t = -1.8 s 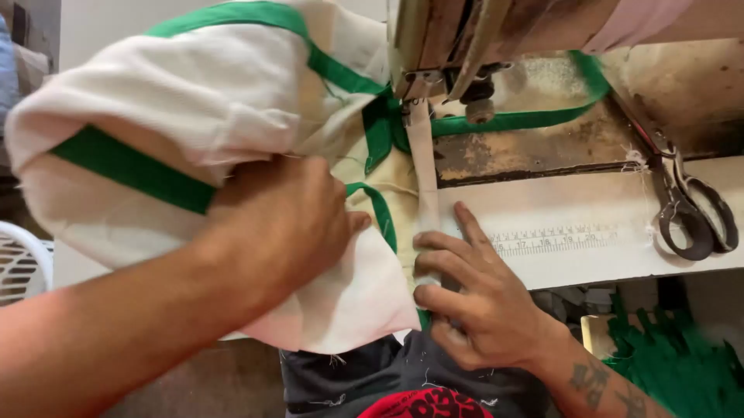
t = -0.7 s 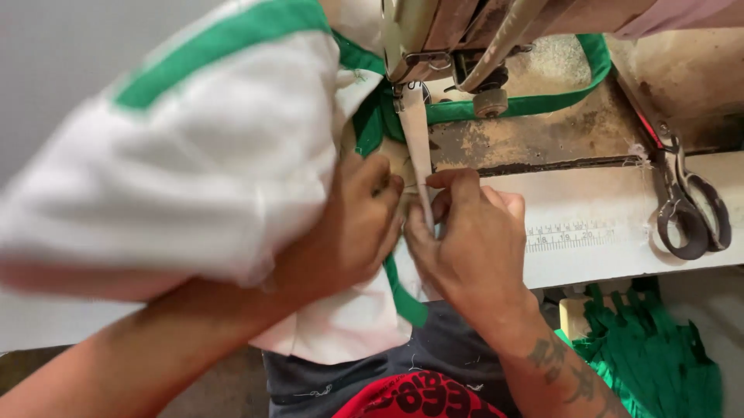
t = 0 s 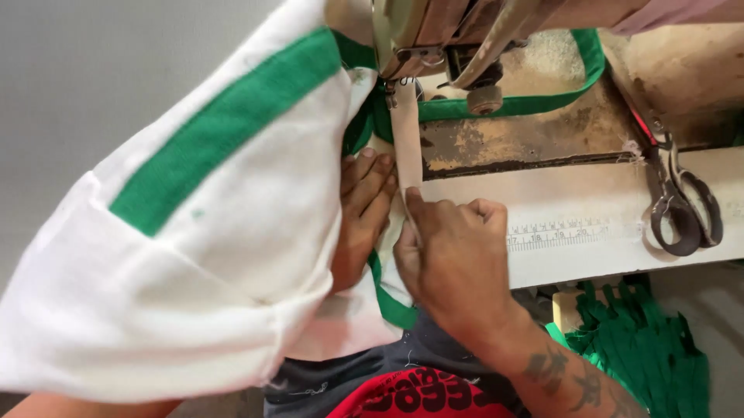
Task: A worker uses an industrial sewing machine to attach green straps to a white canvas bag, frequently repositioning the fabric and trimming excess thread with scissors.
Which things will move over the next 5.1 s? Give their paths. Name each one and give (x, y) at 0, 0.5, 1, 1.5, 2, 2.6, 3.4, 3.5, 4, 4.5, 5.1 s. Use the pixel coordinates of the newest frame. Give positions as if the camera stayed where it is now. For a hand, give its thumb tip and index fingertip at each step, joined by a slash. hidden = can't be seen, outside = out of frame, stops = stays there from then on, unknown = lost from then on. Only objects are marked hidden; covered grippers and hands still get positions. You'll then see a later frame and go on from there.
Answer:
white canvas bag with green straps: (221, 197) (219, 173) (230, 157) (229, 180) (229, 160) (243, 135) (208, 182) (208, 209) (216, 224) (229, 216) (226, 223)
left hand: (384, 207)/(395, 175) (396, 200)/(391, 203) (400, 203)/(407, 153) (396, 210)/(396, 141) (391, 199)/(397, 141) (389, 170)/(384, 96) (370, 260)/(396, 207) (322, 300)/(305, 189) (392, 281)/(385, 176) (425, 254)/(370, 195) (371, 241)/(406, 183)
right hand: (409, 227)/(405, 189) (399, 224)/(408, 186) (408, 222)/(407, 183) (408, 220)/(400, 180) (404, 222)/(397, 170) (402, 177)/(398, 131) (423, 345)/(420, 328) (412, 350)/(429, 337) (409, 210)/(459, 175) (435, 206)/(448, 197) (417, 226)/(420, 228)

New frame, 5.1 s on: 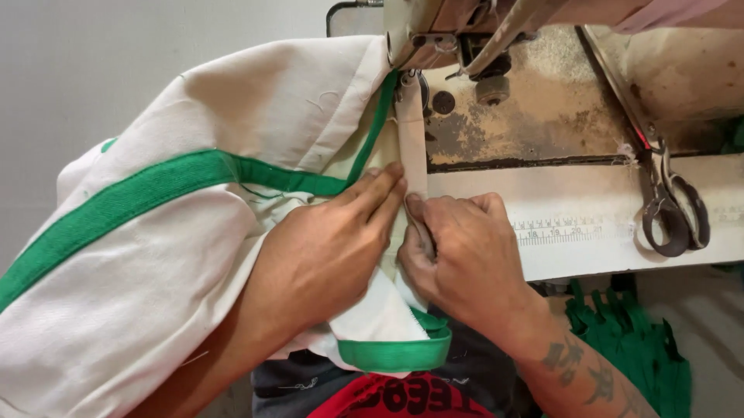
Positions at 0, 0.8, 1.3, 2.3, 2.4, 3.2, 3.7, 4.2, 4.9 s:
white canvas bag with green straps: (227, 215) (252, 201) (254, 203) (247, 155) (236, 178) (253, 237) (274, 251) (274, 250) (259, 234)
left hand: (370, 237)/(406, 181) (372, 164)/(391, 130) (380, 210)/(386, 121) (406, 382)/(382, 241) (377, 310)/(359, 311) (242, 258)/(244, 252) (413, 235)/(397, 207) (400, 231)/(414, 177) (387, 237)/(408, 189)
right hand: (415, 224)/(418, 226) (409, 234)/(412, 201) (405, 231)/(402, 196) (401, 177)/(396, 140) (401, 173)/(397, 135) (509, 193)/(550, 138) (444, 219)/(476, 250) (460, 225)/(471, 219) (413, 268)/(421, 273)

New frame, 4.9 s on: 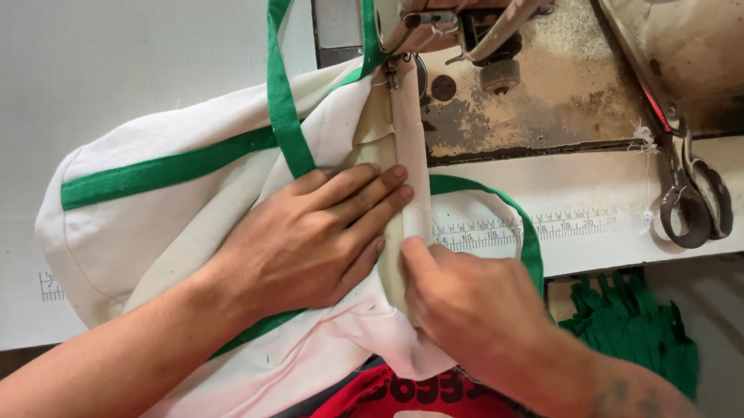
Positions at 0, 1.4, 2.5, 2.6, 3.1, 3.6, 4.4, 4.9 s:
white canvas bag with green straps: (250, 238) (243, 209) (241, 247) (245, 242) (244, 259) (254, 300) (273, 267) (253, 267)
left hand: (388, 239)/(411, 186) (369, 166)/(403, 117) (209, 133)/(215, 87) (214, 139)/(235, 97) (243, 172)/(281, 154) (328, 264)/(285, 113) (354, 339)/(313, 382) (346, 269)/(356, 256)
right hand: (418, 268)/(425, 274) (410, 187)/(400, 95) outside/(324, 313) outside/(311, 309) (334, 161)/(336, 113) outside (404, 358)/(413, 325) (377, 292)/(375, 286)

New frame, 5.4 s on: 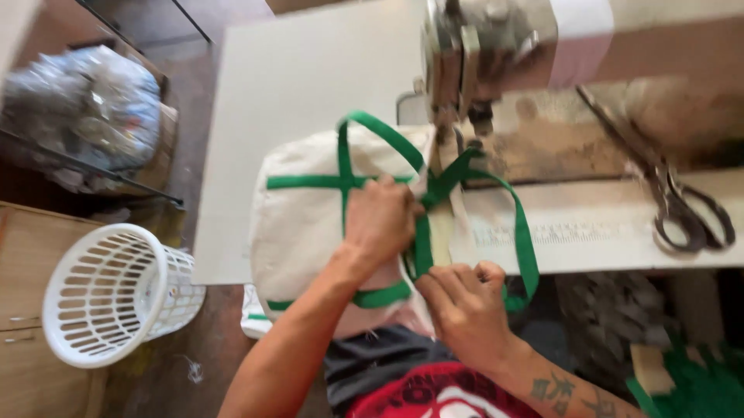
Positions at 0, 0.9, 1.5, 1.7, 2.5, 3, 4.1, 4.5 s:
left hand: (418, 204)/(406, 208) (453, 304)/(443, 283) (444, 309)/(447, 319) (445, 311)/(457, 313) (451, 325)/(458, 313) (436, 241)/(443, 193) (448, 244)/(432, 184) (446, 246)/(435, 184)
right hand: (428, 283)/(421, 287) (461, 335)/(455, 303) (460, 324)/(463, 296) (486, 322)/(503, 339) (466, 316)/(468, 309) (483, 342)/(465, 321) (505, 358)/(473, 325) (524, 404)/(521, 378)

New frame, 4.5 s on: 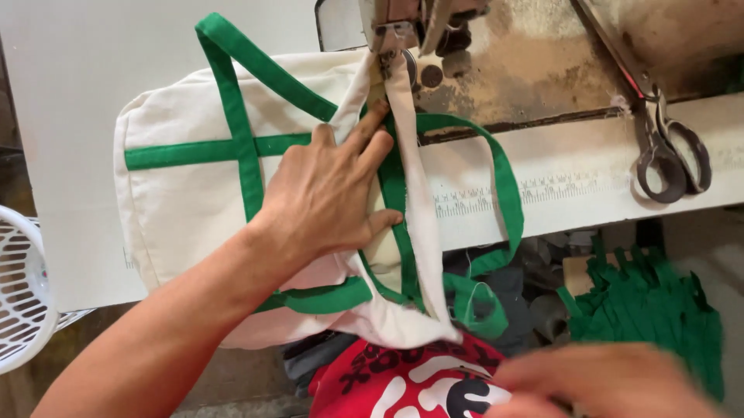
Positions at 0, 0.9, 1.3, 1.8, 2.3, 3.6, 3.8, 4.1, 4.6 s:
white canvas bag with green straps: (279, 203) (275, 186) (274, 189) (273, 186) (279, 184) (286, 194) (284, 192) (286, 205) (280, 196)
left hand: (401, 218)/(381, 139) (403, 219)/(378, 144) (404, 213)/(384, 121) (409, 211)/(386, 122) (408, 213)/(393, 122) (400, 205)/(375, 142) (406, 212)/(383, 145) (412, 217)/(383, 151) (390, 206)/(384, 133)
right hand: (501, 404)/(494, 369) (430, 147)/(433, 139) (412, 178)/(413, 160) (407, 165)/(417, 175) (422, 158)/(421, 112) (425, 196)/(438, 173) (424, 221)/(463, 248) (424, 232)/(444, 246) (427, 242)/(432, 245)

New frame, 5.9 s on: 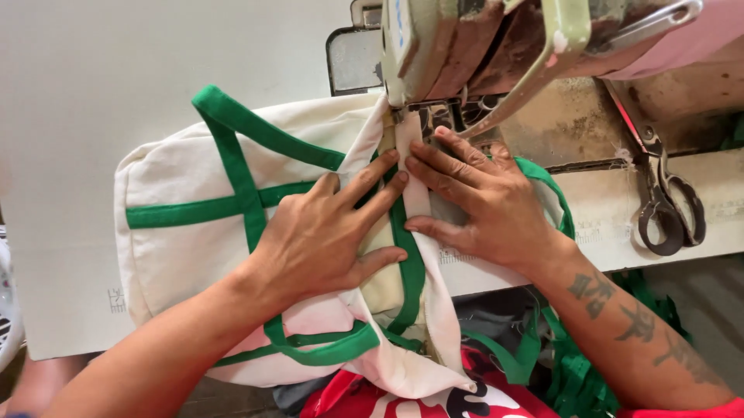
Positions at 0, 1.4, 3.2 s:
left hand: (408, 252)/(400, 175) (409, 239)/(397, 161) (396, 214)/(407, 152)

